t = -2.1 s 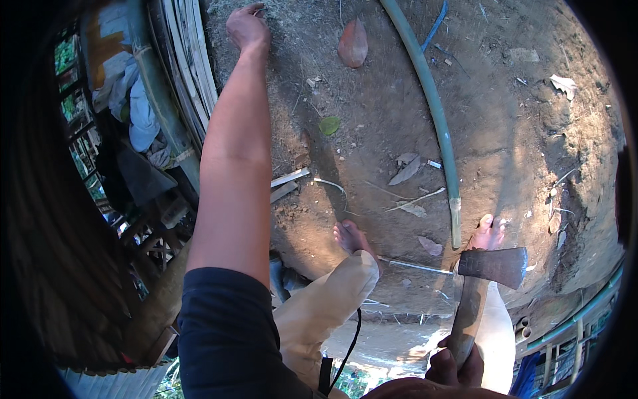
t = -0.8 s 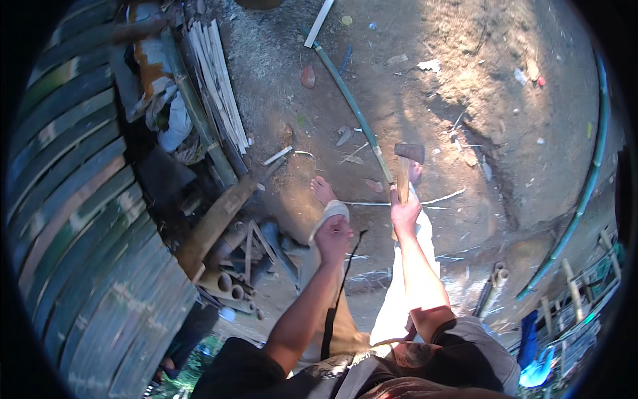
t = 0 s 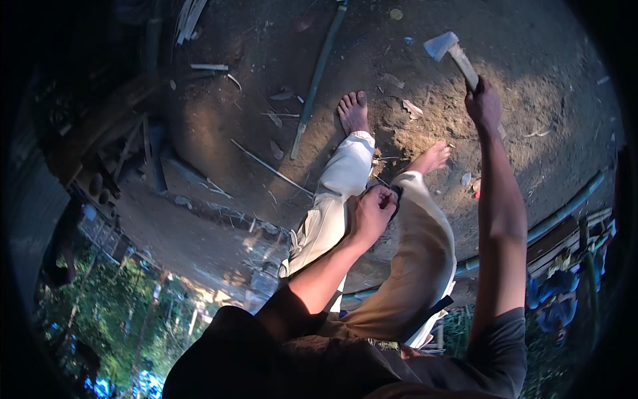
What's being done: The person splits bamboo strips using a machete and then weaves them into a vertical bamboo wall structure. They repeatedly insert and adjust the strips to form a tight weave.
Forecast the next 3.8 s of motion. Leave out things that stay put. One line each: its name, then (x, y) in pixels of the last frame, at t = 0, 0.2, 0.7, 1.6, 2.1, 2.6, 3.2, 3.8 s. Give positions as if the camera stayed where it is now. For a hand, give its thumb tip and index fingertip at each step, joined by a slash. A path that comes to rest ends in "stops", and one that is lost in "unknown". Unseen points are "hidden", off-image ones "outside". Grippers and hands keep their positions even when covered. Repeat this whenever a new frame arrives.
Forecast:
hatchet with wooden handle: (466, 70) (431, 23) (405, 4) hidden hidden hidden hidden hidden
left hand: (390, 198)/(387, 193) (413, 181)/(408, 176) (430, 183)/(424, 178) (513, 371)/(512, 358) unknown
right hand: (469, 86)/(476, 79) (445, 24)/(437, 14) (425, 8)/outside unknown

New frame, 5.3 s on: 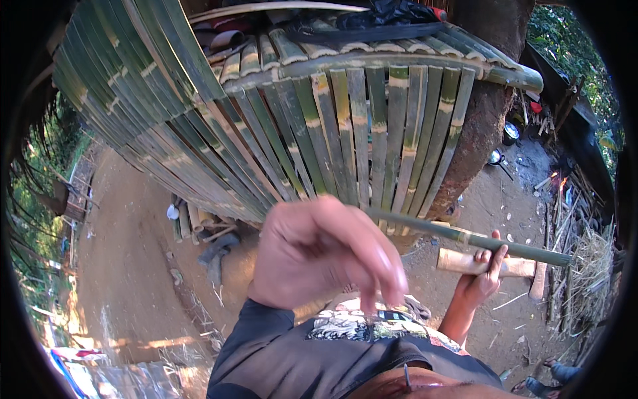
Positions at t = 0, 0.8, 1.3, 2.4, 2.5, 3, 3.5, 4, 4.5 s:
hatchet with wooden handle: (495, 264) (422, 243) (424, 258) (456, 197) (451, 197) (395, 193) outside (245, 23) (245, 23)
green bamboo strip: (464, 236) (373, 190) (281, 193) (371, 212) (371, 210) (265, 184) (174, 166) (155, 147) (140, 101)
green bamboo strip: hidden hidden hidden hidden hidden hidden hidden (265, 6) outside
left hand: (360, 278)/(369, 267) (289, 174)/(293, 174) (196, 141)/(205, 134) (344, 233)/(338, 235) (344, 232)/(338, 235) (178, 134)/(185, 125) (106, 136)/(112, 138) (94, 114)/(99, 116) (73, 57)/(79, 57)
right hand: (506, 251)/(503, 243) (437, 208)/(417, 194) (414, 248)/(413, 249) (396, 194)/(399, 199) (392, 205)/(400, 204) (363, 226)/(360, 202) (303, 16)/outside (280, 14)/(285, 6) outside

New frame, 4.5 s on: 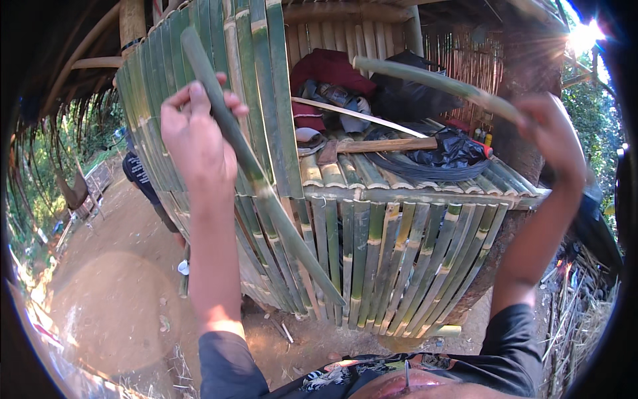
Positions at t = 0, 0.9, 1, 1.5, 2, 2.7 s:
green bamboo strip: (255, 178) (306, 69) (303, 67) (307, 78) (311, 92) (308, 93)
green bamboo strip: (447, 85) (337, 73) (333, 72) (320, 83) (318, 106) (321, 92)
left hand: (195, 82)/(198, 85) outside outside outside outside outside
right hand: (518, 119)/(517, 107) (338, 90)/(335, 87) (332, 87)/(331, 84) (322, 95)/(323, 89) (320, 98)/(322, 89) (324, 108)/(323, 102)

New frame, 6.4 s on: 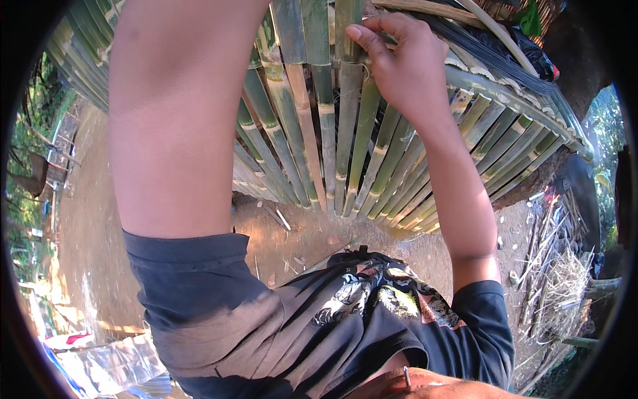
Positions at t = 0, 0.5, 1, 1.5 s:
green bamboo strip: (348, 20) outside outside outside
right hand: (352, 30)/(365, 30) (352, 37)/(367, 6) (351, 40)/(361, 3) (348, 39)/(359, 1)

